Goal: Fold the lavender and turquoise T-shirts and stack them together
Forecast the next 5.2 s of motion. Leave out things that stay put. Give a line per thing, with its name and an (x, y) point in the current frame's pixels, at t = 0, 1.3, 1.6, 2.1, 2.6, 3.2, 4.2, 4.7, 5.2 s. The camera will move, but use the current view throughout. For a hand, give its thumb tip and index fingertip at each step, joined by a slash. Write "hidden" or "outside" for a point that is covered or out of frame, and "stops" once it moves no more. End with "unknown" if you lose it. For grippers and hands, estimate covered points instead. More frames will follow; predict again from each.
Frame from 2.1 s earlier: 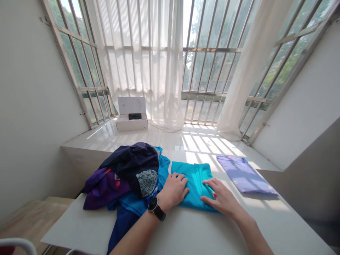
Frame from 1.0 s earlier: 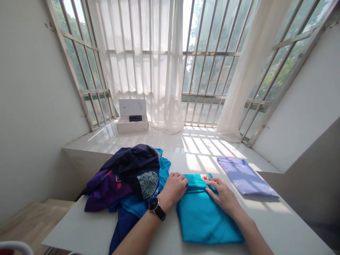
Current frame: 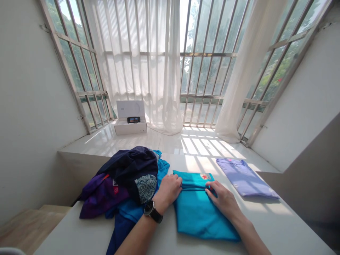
turquoise T-shirt: (201, 205) (201, 205) (201, 205) (200, 205) (201, 204) (201, 202) (193, 183) stops
left hand: (182, 188)/(180, 187) (178, 185)/(182, 187) (177, 185)/(180, 189) (177, 186)/(180, 190) (190, 201)/(192, 192) (204, 242)/(208, 212) (188, 196)/(189, 194) (182, 197)/(180, 197) (182, 186)/(179, 187)
right hand: (208, 189)/(206, 188) (208, 191)/(206, 188) (208, 191)/(206, 188) (209, 187)/(210, 190) (210, 188)/(210, 189) (208, 188)/(208, 187) (209, 203)/(202, 195) (212, 192)/(210, 193) (209, 186)/(211, 191)

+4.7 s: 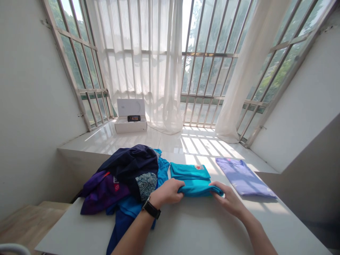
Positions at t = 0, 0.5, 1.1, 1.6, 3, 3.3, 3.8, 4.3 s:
left hand: (182, 195)/(180, 195) (182, 184)/(179, 185) (181, 188)/(175, 189) (180, 184)/(175, 189) (174, 194)/(178, 185) (169, 182)/(176, 179) (196, 196)/(195, 192) (186, 185)/(184, 183)
right hand: (211, 190)/(209, 191) (209, 184)/(210, 189) (209, 192)/(207, 195) (209, 187)/(213, 195) (211, 187)/(211, 189) (210, 188)/(209, 191) (208, 182)/(206, 181) (198, 209)/(192, 210)

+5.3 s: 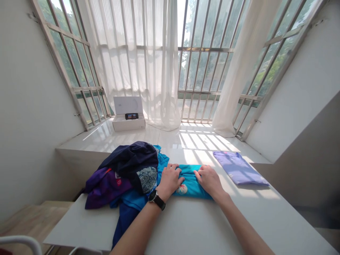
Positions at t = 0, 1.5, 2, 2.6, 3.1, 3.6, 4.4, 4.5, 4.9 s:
left hand: (183, 178)/(182, 173) (182, 177)/(180, 171) (182, 177)/(179, 170) (176, 167)/(179, 168) (175, 170)/(178, 170) (175, 168)/(179, 168) (179, 176)/(184, 177) (181, 177)/(183, 177) (183, 178)/(181, 178)

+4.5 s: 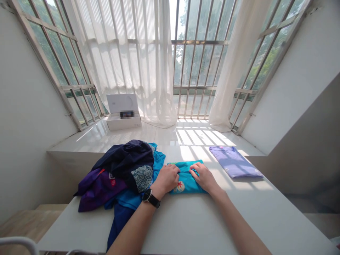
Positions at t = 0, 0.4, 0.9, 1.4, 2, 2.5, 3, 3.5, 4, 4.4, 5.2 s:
left hand: (177, 174)/(180, 174) (179, 175)/(177, 175) (180, 174)/(178, 174) (178, 172)/(177, 174) (178, 172)/(178, 173) (177, 172)/(177, 173) (177, 172)/(176, 173) (175, 172)/(176, 173) (176, 172)/(179, 173) (176, 172)/(179, 174) (186, 177)/(190, 172)
right hand: (192, 170)/(190, 171) (193, 171)/(195, 174) (191, 175)/(192, 176) (192, 178)/(196, 178) (193, 173)/(197, 177) (193, 172)/(196, 175) (194, 173)/(195, 177) (193, 172)/(196, 175) stops

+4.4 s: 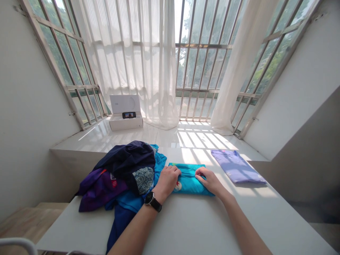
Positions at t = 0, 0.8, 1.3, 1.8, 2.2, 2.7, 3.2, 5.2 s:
turquoise T-shirt: (189, 179) (190, 179) (190, 182) (188, 174) (187, 167) (184, 169) (175, 165) hidden
left hand: (177, 174)/(180, 177) (188, 180)/(192, 175) (194, 195)/(198, 183) unknown
right hand: (197, 175)/(196, 177) (197, 175)/(196, 178) (199, 172)/(200, 177) (212, 162)/(204, 164) (199, 169)/(196, 159) (196, 165)/(188, 166) (189, 169)/(182, 169) unknown

